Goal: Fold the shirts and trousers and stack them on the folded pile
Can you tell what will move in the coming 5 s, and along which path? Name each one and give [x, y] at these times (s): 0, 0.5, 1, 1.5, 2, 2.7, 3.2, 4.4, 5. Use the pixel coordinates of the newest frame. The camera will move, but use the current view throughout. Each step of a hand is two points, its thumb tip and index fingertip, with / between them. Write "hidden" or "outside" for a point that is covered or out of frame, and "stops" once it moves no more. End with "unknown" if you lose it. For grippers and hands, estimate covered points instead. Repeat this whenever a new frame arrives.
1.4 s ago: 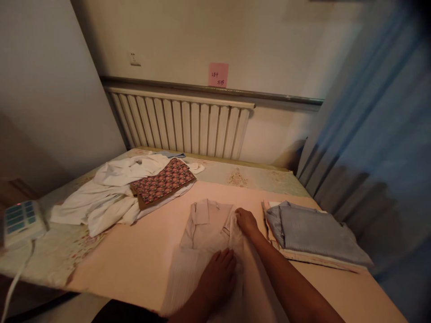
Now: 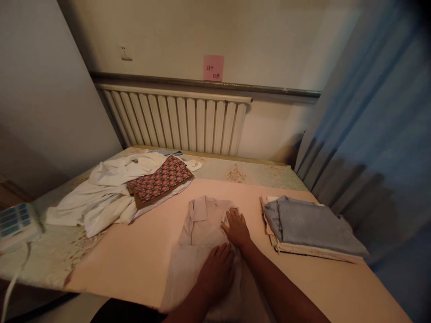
pale pink collared shirt: [205, 249] [206, 249] [206, 255] [206, 256] [206, 254] [206, 257] [208, 252] [206, 252] [207, 261]
left hand: [234, 269]/[236, 253] [232, 268]/[236, 253] [225, 266]/[228, 249] [176, 258]/[174, 254] [175, 256]/[176, 253] [178, 253]/[182, 254] [181, 241]/[184, 231] [163, 269]/[184, 257] [174, 274]/[186, 261]
right hand: [223, 224]/[226, 212] [243, 249]/[239, 235] [240, 278]/[233, 266] [237, 267]/[234, 254] [233, 265]/[230, 267] [234, 273]/[228, 275] [238, 252]/[235, 245] [237, 278]/[224, 268] [233, 287]/[225, 272]

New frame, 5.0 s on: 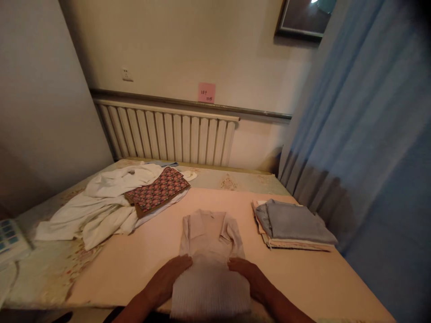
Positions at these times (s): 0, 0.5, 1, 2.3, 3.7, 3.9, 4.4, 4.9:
pale pink collared shirt: [211, 260] [212, 252] [212, 249] [215, 258] stops
left hand: [179, 277]/[191, 263] [189, 256]/[190, 264] [185, 251]/[186, 256] [191, 248]/[191, 242] [199, 263]/[199, 247] [198, 263]/[198, 248] [222, 269]/[223, 256] [189, 259]/[187, 246]

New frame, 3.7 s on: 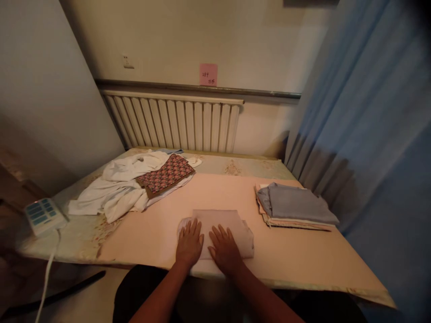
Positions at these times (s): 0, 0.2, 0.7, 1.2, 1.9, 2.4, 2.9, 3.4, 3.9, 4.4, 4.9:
left hand: [201, 235]/[202, 223] [200, 236]/[201, 224] [221, 241]/[223, 231] [193, 232]/[191, 222] [186, 222]/[185, 223] [186, 224]/[187, 222] [196, 219]/[193, 222] [195, 219]/[192, 221] [192, 227]/[189, 230] [192, 228]/[189, 232] [190, 231]/[188, 235]
right hand: [209, 248]/[209, 233] [218, 247]/[217, 233] [224, 245]/[221, 233] stops

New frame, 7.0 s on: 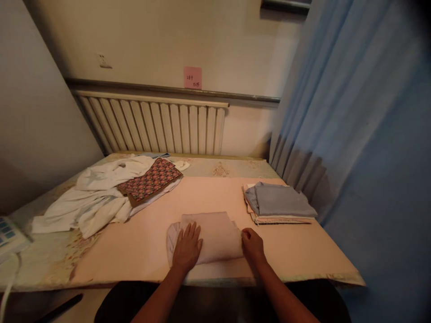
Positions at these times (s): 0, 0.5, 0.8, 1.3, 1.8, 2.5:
right hand: [246, 234]/[242, 232] [237, 227]/[235, 234] [231, 229]/[233, 235] [234, 231]/[234, 230] [233, 232]/[233, 229] [236, 234]/[236, 231]

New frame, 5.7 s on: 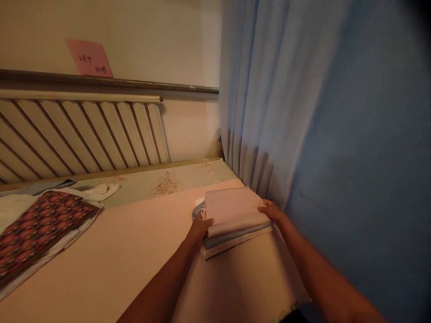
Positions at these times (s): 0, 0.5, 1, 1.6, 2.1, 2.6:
left hand: [218, 218]/[214, 209] [216, 225]/[212, 219] [208, 226]/[202, 220] [230, 211]/[227, 200] [228, 216]/[220, 202] [173, 259]/[169, 240]
right hand: [257, 206]/[256, 202] [260, 208]/[256, 204] [260, 203]/[264, 196] [232, 206]/[231, 196] [235, 210]/[237, 199] [228, 231]/[229, 218]

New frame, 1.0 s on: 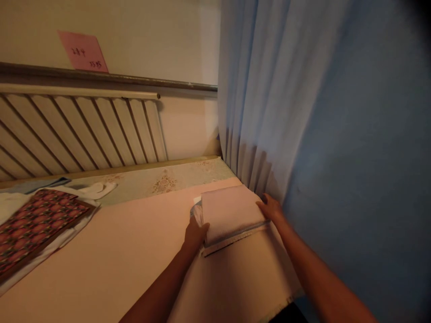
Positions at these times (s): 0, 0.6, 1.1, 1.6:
left hand: [206, 224]/[200, 218] [228, 209]/[224, 199] [226, 214]/[218, 201] [170, 257]/[167, 238]
right hand: [258, 201]/[262, 194] [230, 204]/[229, 194] [233, 208]/[235, 198] [226, 229]/[227, 216]

